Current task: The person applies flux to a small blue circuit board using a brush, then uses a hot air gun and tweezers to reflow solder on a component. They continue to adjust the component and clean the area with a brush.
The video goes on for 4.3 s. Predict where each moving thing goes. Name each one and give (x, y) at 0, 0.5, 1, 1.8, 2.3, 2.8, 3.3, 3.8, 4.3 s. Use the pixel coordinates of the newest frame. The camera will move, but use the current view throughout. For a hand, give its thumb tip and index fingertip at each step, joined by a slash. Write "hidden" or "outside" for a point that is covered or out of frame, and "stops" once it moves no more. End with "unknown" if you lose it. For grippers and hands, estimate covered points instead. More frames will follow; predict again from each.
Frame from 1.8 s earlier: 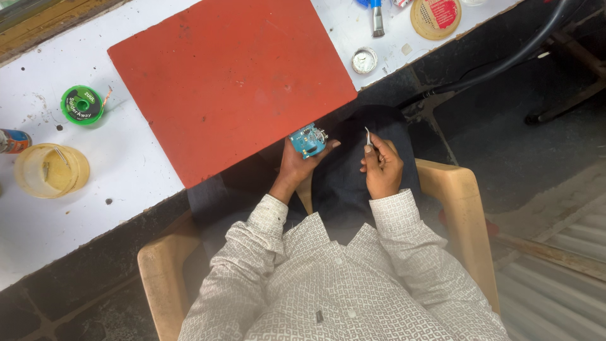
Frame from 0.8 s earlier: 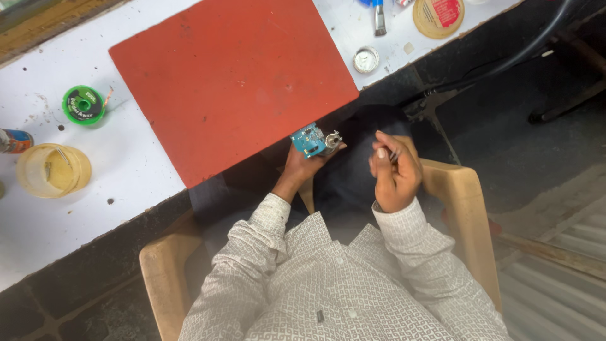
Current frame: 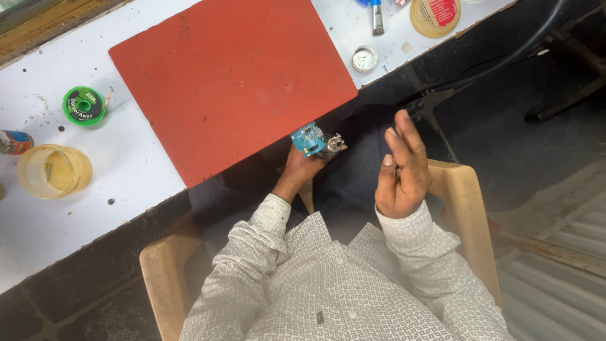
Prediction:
metal tweezers: (395, 166) (422, 158) (386, 164) (379, 166) (378, 166) (377, 166) (374, 166) (371, 163) (366, 154)
black hot air gun with metal nozzle: (331, 146) (331, 157) (328, 160) (317, 158) (310, 155) (315, 154) (318, 139) (318, 134) (319, 134)
left hand: (348, 148)/(336, 138) (347, 157)/(336, 142) (352, 160)/(340, 144) (348, 151)/(340, 123) (344, 150)/(336, 115) (343, 147)/(333, 114) (345, 141)/(328, 136) stops
right hand: (389, 152)/(385, 129) (410, 149)/(421, 121) (378, 150)/(378, 131) (369, 149)/(368, 131) (369, 150)/(365, 131) (368, 149)/(364, 131) (364, 149)/(361, 129) (360, 149)/(363, 125) (365, 148)/(358, 127)

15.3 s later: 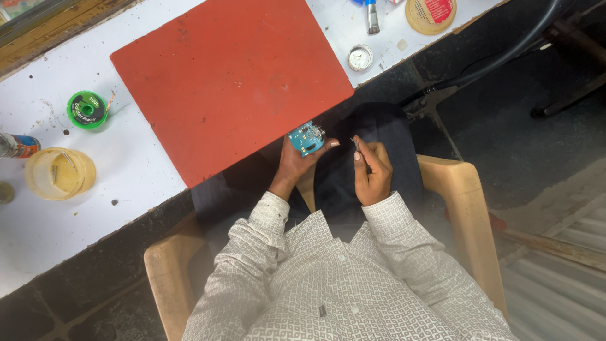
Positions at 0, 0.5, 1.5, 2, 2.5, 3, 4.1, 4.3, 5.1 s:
metal tweezers: (357, 146) (357, 146) (79, 174) (62, 171) (49, 160) (269, 141) (351, 140) stops
yellow plastic flux tub: (61, 173) (61, 173) (61, 173) (61, 181) (56, 167) (47, 172) stops
left hand: (338, 144)/(321, 139) (337, 143)/(321, 139) (350, 135)/(332, 108) (355, 133)/(338, 106) (352, 132)/(334, 105) (347, 137)/(333, 115) (345, 141)/(330, 120) stops
right hand: (354, 145)/(353, 130) (355, 147)/(354, 132) (104, 180)/(94, 175) (75, 166)/(63, 167) (75, 181)/(64, 171) (298, 151)/(297, 135) (371, 149)/(374, 151) (369, 148)/(373, 151) (367, 149)/(370, 155)

